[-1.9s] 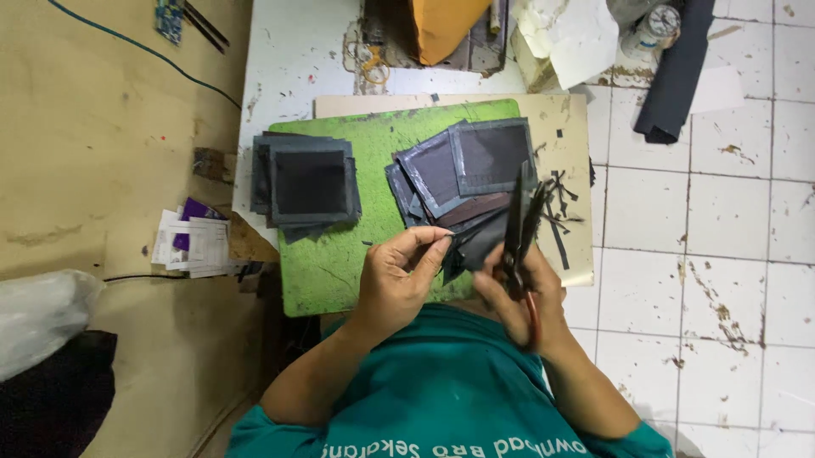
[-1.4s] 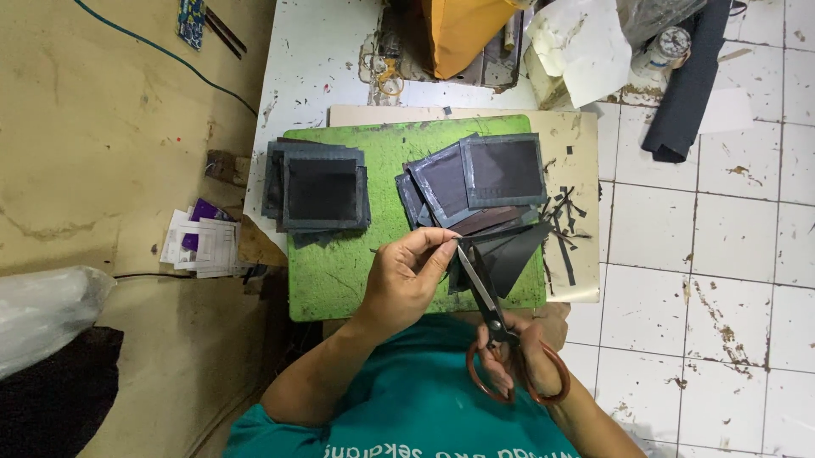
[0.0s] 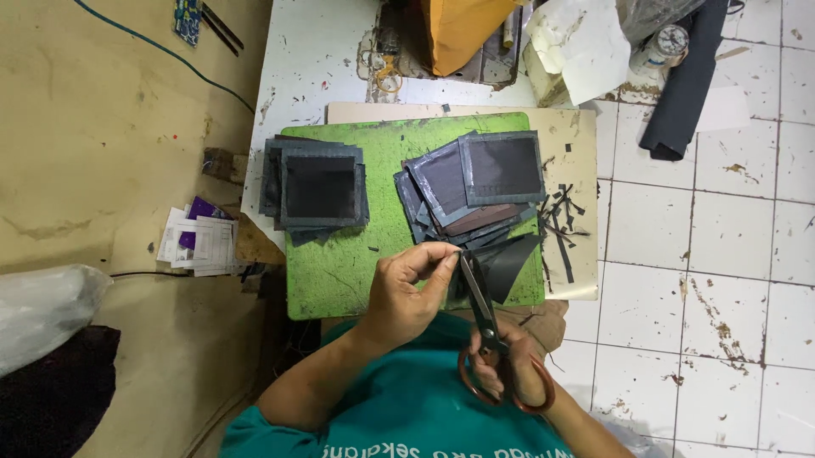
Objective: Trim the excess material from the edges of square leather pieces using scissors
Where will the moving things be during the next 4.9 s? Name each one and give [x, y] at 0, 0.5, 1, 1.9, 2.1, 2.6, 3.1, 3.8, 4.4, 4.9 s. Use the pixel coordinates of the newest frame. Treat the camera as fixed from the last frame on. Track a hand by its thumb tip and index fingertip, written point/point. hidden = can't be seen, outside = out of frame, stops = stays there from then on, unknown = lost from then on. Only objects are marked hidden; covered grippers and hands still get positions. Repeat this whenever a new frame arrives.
large scissors with brown handles: [488, 335] [494, 337] [500, 339] [506, 348] [512, 348] [579, 360] [529, 290] [550, 267] [530, 291] [526, 343]
black square leather piece: [499, 265] [505, 269] [506, 270] [502, 291] [505, 291] [499, 282] [499, 285] [487, 303] [477, 321] [479, 312]
left hand: [454, 259]/[459, 256] [458, 262]/[465, 256] [462, 264]/[470, 258] [451, 268]/[465, 259] [460, 272]/[469, 263] [464, 271]/[470, 268] [478, 287]/[485, 284] [486, 272]/[492, 267] [468, 283]/[471, 264] [474, 287]/[470, 272]
right hand: [523, 337]/[472, 352] [528, 346]/[477, 358] [542, 343]/[483, 363] [542, 345]/[486, 371] [555, 346]/[494, 375] [578, 386]/[547, 367] [488, 294]/[502, 273] [495, 268]/[509, 251] [504, 294]/[523, 280] [506, 337]/[500, 314]

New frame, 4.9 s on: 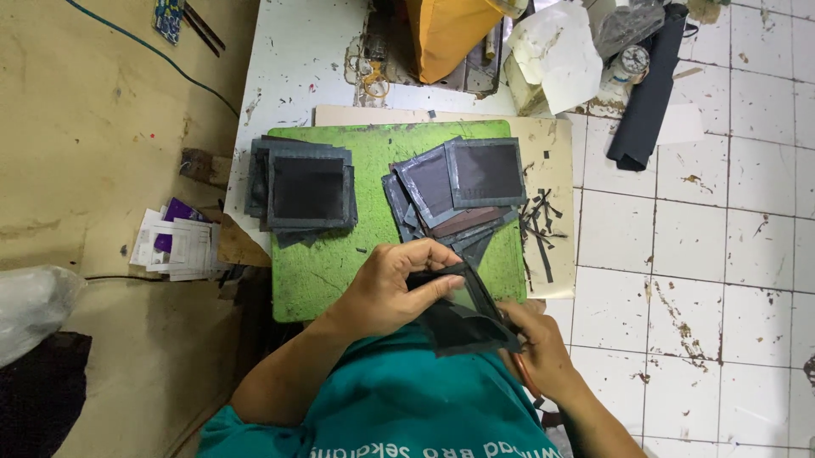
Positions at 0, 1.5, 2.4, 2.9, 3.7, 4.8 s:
large scissors with brown handles: [509, 341] [517, 276] [485, 259] [480, 236] [581, 263] [468, 203]
black square leather piece: [463, 312] [462, 291] [437, 289] [371, 232] [301, 200] [301, 200]
left hand: [462, 285]/[458, 271] [429, 272]/[438, 260] [422, 282]/[429, 272] [317, 216]/[313, 200] [373, 264]/[382, 247] [418, 200]/[419, 182]
right hand: [490, 335]/[484, 313] [482, 291]/[486, 281] [440, 267]/[458, 248] [433, 246]/[449, 232] [547, 260]/[567, 253] [471, 223]/[476, 195]

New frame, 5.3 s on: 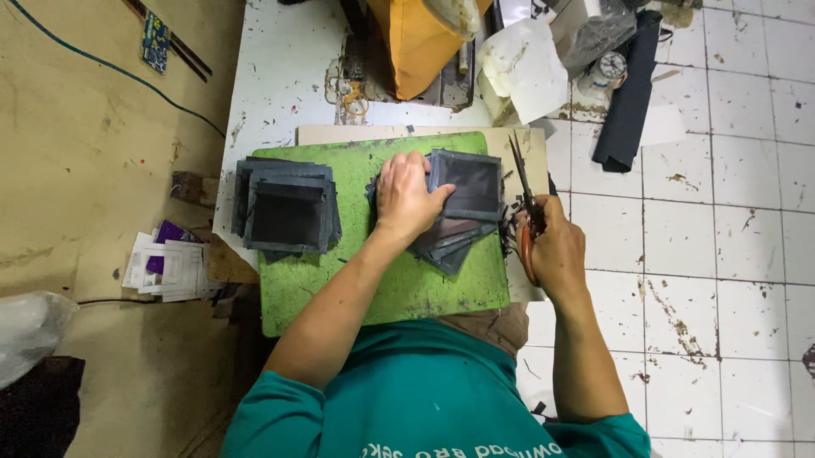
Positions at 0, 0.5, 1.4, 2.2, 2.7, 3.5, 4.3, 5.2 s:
large scissors with brown handles: [531, 210] [517, 226] [429, 258] [434, 274] [444, 263] [437, 320] [433, 311] [492, 293]
black square leather piece: [465, 184] [439, 223] [420, 223] [421, 225] [419, 221] [419, 215] [429, 220] [432, 222]
left hand: [448, 192]/[424, 174] [394, 229]/[397, 233] [408, 270]/[412, 262] [405, 269]/[412, 272] [410, 261]/[415, 268] [399, 254]/[402, 257] [406, 252]/[415, 259] [446, 304]/[447, 303]
right hand: [522, 221]/[529, 206] [473, 233]/[491, 223] [407, 260]/[414, 253] [419, 267]/[421, 258] [421, 257]/[433, 251] [460, 308]/[424, 344] [451, 305]/[419, 330] [442, 305]/[461, 288]

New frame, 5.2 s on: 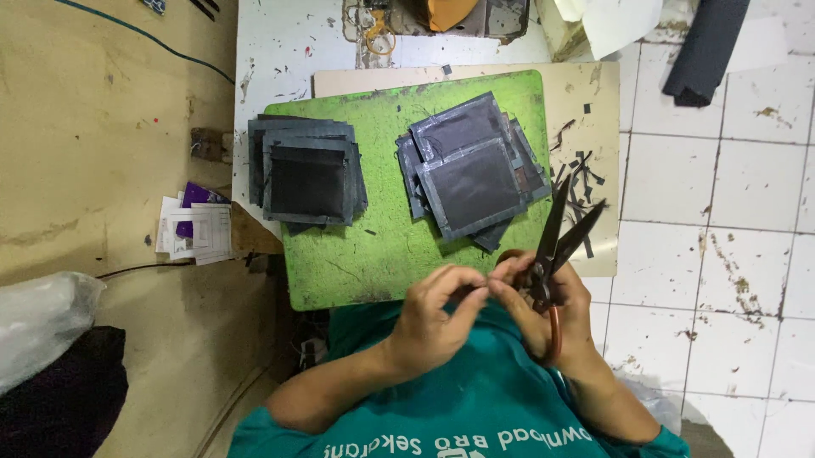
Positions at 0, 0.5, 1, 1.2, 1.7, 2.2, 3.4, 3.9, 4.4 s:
large scissors with brown handles: [541, 274] [622, 210] [638, 205] [631, 200] [581, 194] [487, 235] [503, 233] [514, 229] [475, 319]
black square leather piece: [472, 188] [481, 179] [489, 202] [485, 202] [499, 227] [494, 210] [481, 217] [482, 216] [490, 232]
left hand: [487, 287]/[489, 286] [491, 196]/[476, 134] [491, 191]/[487, 166] [477, 226]/[457, 205] [445, 222]/[446, 208] [449, 232]/[453, 219] [451, 236]/[458, 231] [441, 231]/[447, 230] [427, 234]/[436, 232]
right hand: [482, 285]/[505, 265] [575, 208]/[595, 197] [588, 201]/[610, 193] [576, 196]/[600, 187] [531, 203]/[556, 189] [450, 230]/[474, 224] [467, 237]/[481, 231] [462, 234]/[478, 222] [507, 329]/[459, 339]

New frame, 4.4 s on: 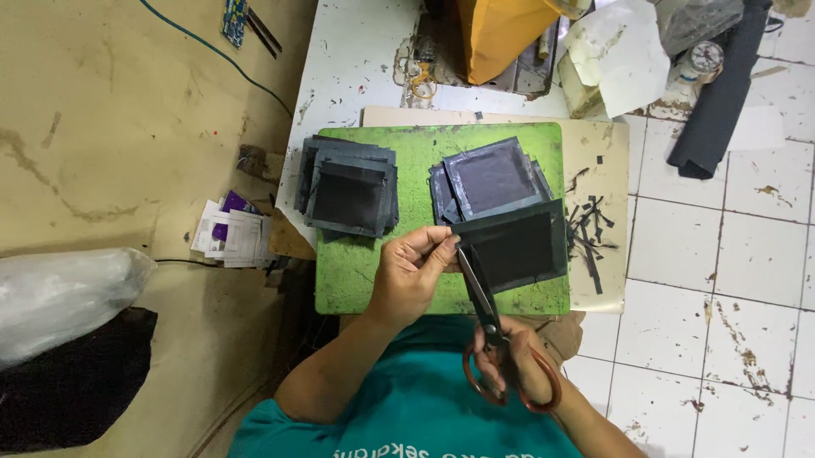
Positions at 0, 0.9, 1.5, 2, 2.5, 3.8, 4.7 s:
large scissors with brown handles: [492, 328] [497, 320] [532, 316] [524, 328] [553, 337] [564, 350] [581, 347]
black square leather piece: [512, 248] [527, 256] [503, 232] [518, 227] [510, 235] [523, 235] [531, 232]
left hand: [455, 243]/[463, 244] [471, 251]/[483, 255] [461, 237]/[469, 239] [472, 249]/[471, 249] [490, 290]/[485, 284] [535, 275]/[534, 271] [541, 262]/[542, 266]
right hand: [523, 336]/[474, 349] [515, 324]/[477, 339] [558, 316]/[507, 335] [553, 332]/[500, 349] [587, 338]/[526, 355] [597, 344]/[543, 365] [614, 343]/[561, 370]

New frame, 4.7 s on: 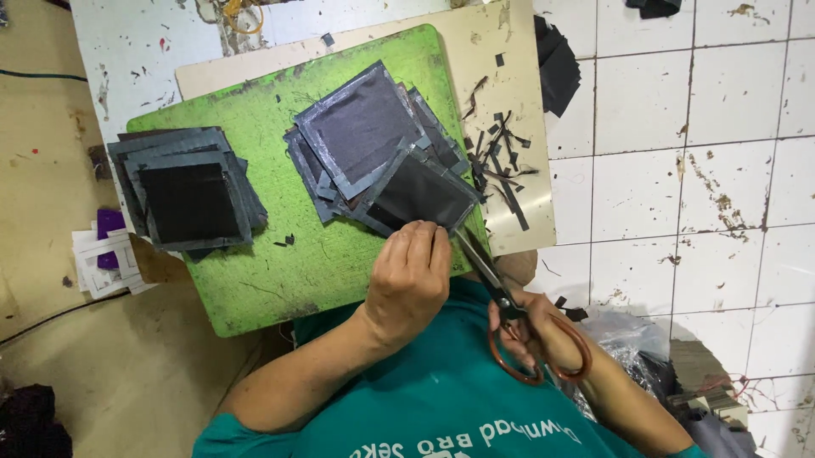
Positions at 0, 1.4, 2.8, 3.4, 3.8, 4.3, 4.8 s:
large scissors with brown handles: [507, 304] [504, 300] [509, 299] [501, 296] [494, 302] [536, 291] [507, 288]
right hand: [537, 297]/[493, 329] [540, 288]/[490, 322] [549, 293]/[490, 322] [536, 288]/[483, 315] [531, 289]/[479, 324] [577, 290]/[512, 308] [543, 273]/[487, 307]

